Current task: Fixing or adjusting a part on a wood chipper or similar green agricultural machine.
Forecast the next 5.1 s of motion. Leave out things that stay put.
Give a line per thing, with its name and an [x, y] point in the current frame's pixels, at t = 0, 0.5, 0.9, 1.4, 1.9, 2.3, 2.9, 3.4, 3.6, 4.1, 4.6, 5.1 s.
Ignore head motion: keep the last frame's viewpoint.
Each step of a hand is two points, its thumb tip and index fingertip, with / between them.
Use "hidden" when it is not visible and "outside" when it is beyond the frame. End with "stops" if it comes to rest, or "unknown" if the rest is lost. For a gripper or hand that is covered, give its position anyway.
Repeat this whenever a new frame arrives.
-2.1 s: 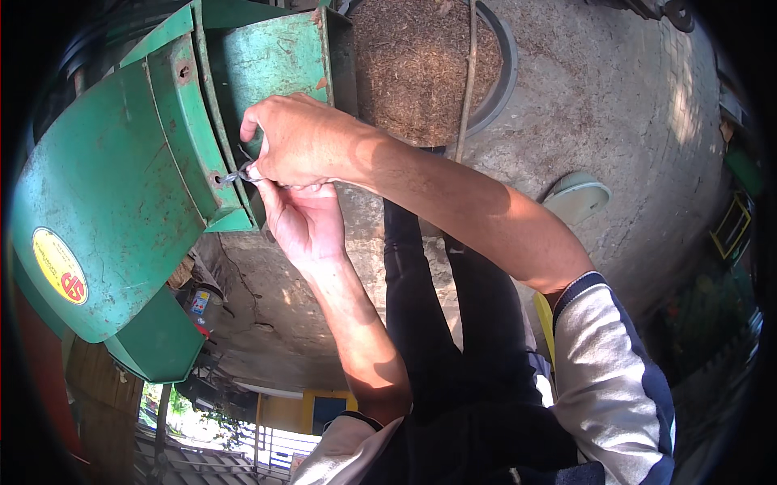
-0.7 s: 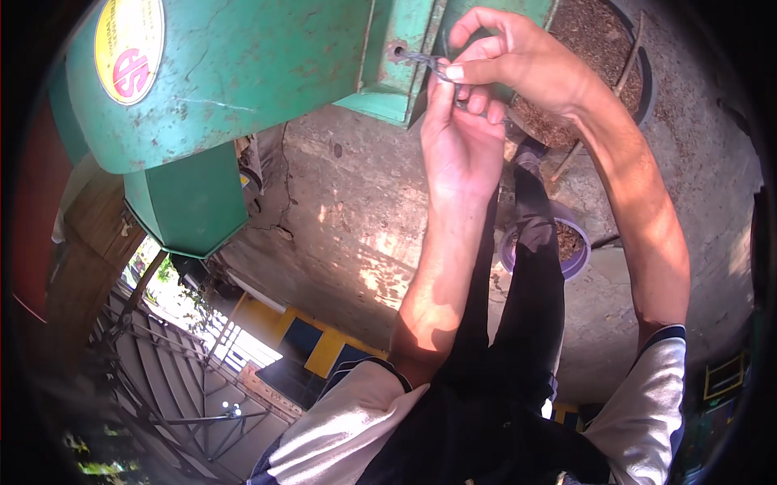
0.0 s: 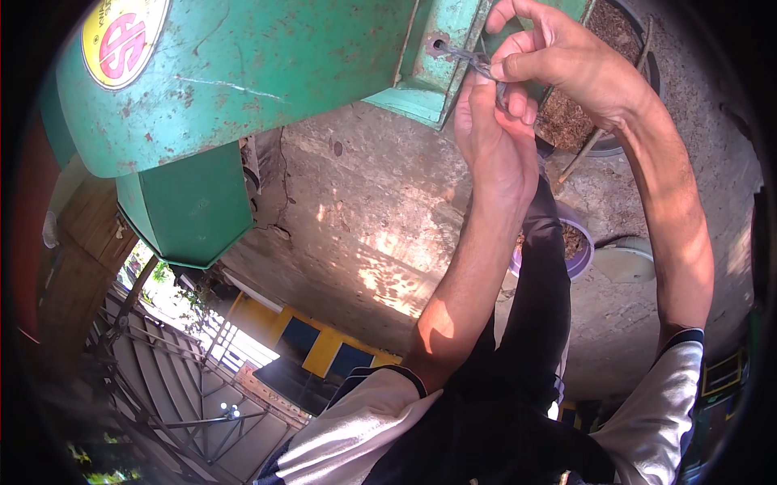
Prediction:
left hand: [485, 68]/[500, 63] [489, 79]/[500, 75] [500, 84]/[503, 84] [507, 94]/[505, 98] [506, 96]/[508, 100] [509, 101]/[506, 104] [508, 118]/[502, 120] [492, 111]/[497, 112] [491, 103]/[508, 115] [495, 118]/[499, 124] [494, 118]/[502, 117] [472, 82]/[493, 69]
right hand: [505, 67]/[498, 34] [503, 58]/[497, 35] [504, 57]/[499, 58] [515, 53]/[501, 58] [491, 56]/[494, 50] [507, 54]/[504, 56] [502, 50]/[509, 21] [499, 58]/[500, 22] [501, 51]/[495, 21] [498, 42]/[494, 12] [490, 55]/[493, 24] [501, 49]/[508, 29]

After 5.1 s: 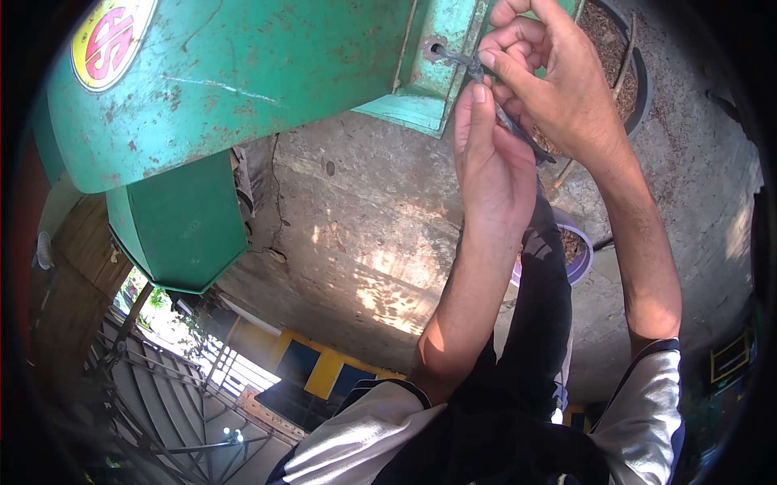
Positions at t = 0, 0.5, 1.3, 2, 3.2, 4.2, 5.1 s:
gray plastic tie cord: [476, 70] [474, 69] [471, 72] [470, 71] [488, 28] outside [474, 8]
left hand: [473, 86]/[493, 73] [465, 92]/[487, 86] [464, 90]/[487, 85] [471, 96]/[489, 97] [459, 84]/[471, 57] [429, 63]/[444, 39] [457, 65]/[457, 37]
right hand: [502, 50]/[509, 29] [490, 50]/[472, 48] [475, 55]/[476, 68] [493, 53]/[494, 33] [493, 90]/[538, 77] [456, 71]/[470, 51] [449, 84]/[463, 75]

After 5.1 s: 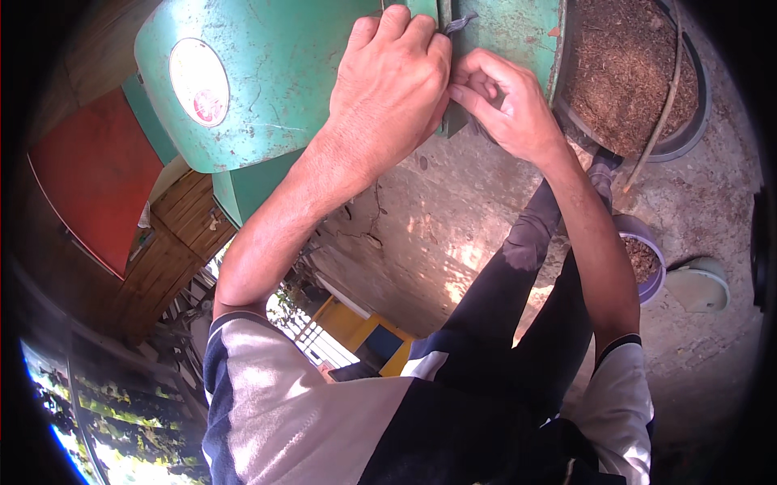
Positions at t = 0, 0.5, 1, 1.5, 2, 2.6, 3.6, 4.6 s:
gray plastic tie cord: [453, 28] [456, 30] [458, 31] [465, 77] [466, 86] [481, 92] [502, 82] [507, 86]
left hand: [440, 81]/[433, 60] [434, 80]/[430, 60] [442, 82]/[432, 60] [437, 80]/[432, 61] [438, 79]/[433, 62] [436, 79]/[438, 59] [444, 36]/[448, 20] outside
right hand: [455, 93]/[466, 84] [450, 106]/[461, 86] [460, 81]/[468, 83] [468, 82]/[474, 65] [462, 88]/[465, 86] [533, 103]/[515, 107] [559, 92]/[555, 87] [571, 111]/[563, 109]

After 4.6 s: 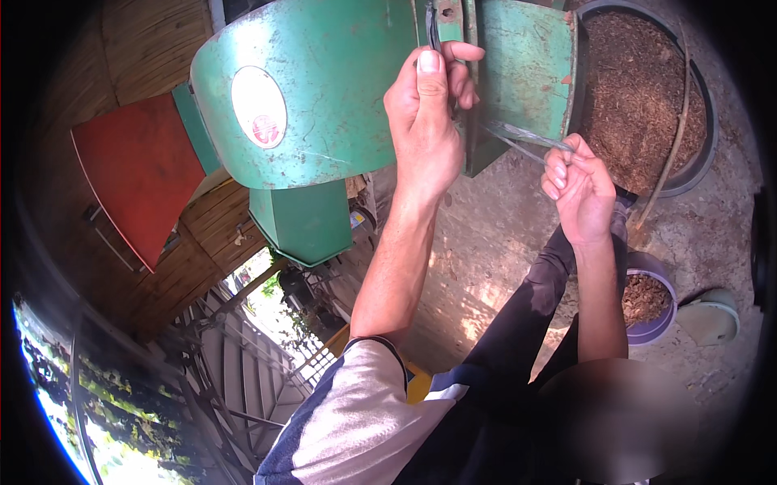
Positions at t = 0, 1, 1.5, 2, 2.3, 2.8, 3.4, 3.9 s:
gray plastic tie cord: [520, 135] [502, 120] [499, 125] [504, 115] [399, 56] [460, 87] [480, 74] [497, 71]
left hand: [429, 50]/[477, 54] [375, 71]/[430, 52] [363, 72]/[416, 46] [430, 66]/[458, 46] [406, 59]/[439, 45] [433, 69]/[451, 59] [462, 75]/[464, 85] [487, 92]/[486, 85]
right hand: [577, 154]/[570, 153] [575, 142]/[571, 142] [557, 141]/[558, 147] [555, 128]/[565, 85] [454, 136]/[442, 92] [466, 95]/[460, 81] [480, 84]/[475, 58] [495, 85]/[487, 65]

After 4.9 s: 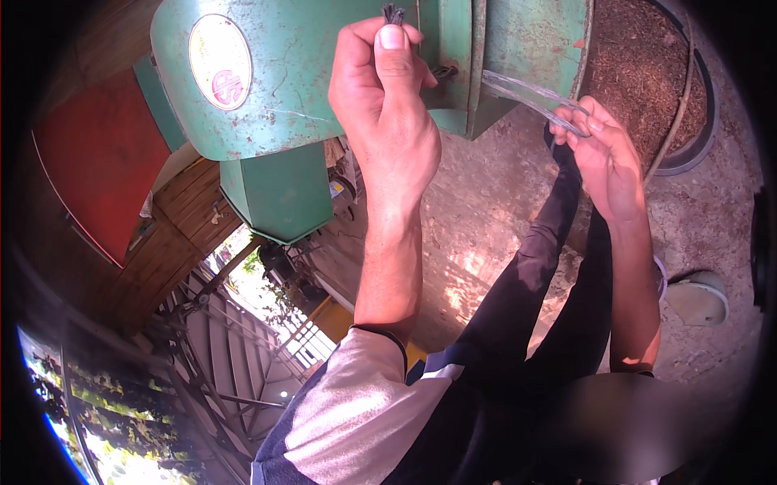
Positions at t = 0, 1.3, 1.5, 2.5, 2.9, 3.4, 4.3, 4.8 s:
gray plastic tie cord: [516, 89] [525, 92] [536, 94] [488, 89] [483, 86] [488, 81] [509, 86] [508, 82]
left hand: [387, 25]/[413, 35] [379, 60]/[406, 61] [435, 90]/[452, 91] [512, 139]/[534, 135] [475, 117]/[494, 107] [407, 96]/[427, 84] [449, 105]/[469, 94] [456, 106]/[470, 95]
right hand: [595, 114]/[576, 124] [603, 123]/[585, 118] [612, 132]/[602, 125] [575, 64]/[552, 30] [563, 82]/[543, 59] [534, 94]/[518, 81] [612, 98]/[599, 75] [619, 79]/[598, 27]

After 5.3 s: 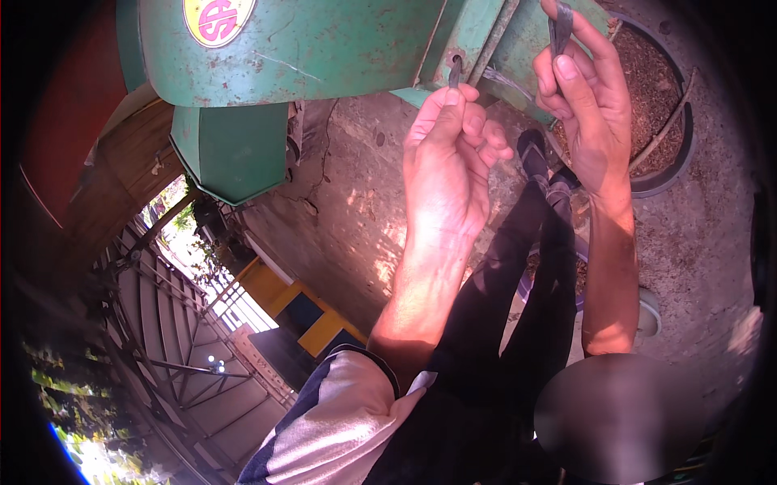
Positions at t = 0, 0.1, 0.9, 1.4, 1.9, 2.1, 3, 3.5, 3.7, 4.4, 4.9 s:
gray plastic tie cord: [510, 82] [511, 86] [478, 90] [496, 80] [493, 74] [493, 77] [477, 65] [476, 58] [476, 62] [474, 69] [495, 62]
left hand: [457, 93]/[476, 92] [472, 95]/[493, 98] [503, 100]/[515, 108] [508, 100]/[524, 105] [528, 109]/[528, 91] [521, 104]/[529, 99] [511, 84]/[524, 93] [523, 83]/[524, 89] [521, 88]/[522, 90] [535, 119]/[527, 109] [532, 118]/[519, 108]
right hand: [564, 65]/[554, 21] [560, 66]/[553, 19] [498, 83]/[499, 79] [491, 83]/[503, 75] [507, 84]/[508, 71] [506, 83]/[503, 73] [392, 7]/[375, 5] outside [374, 16]/[367, 10] [388, 43]/[367, 36] [512, 47]/[490, 35]

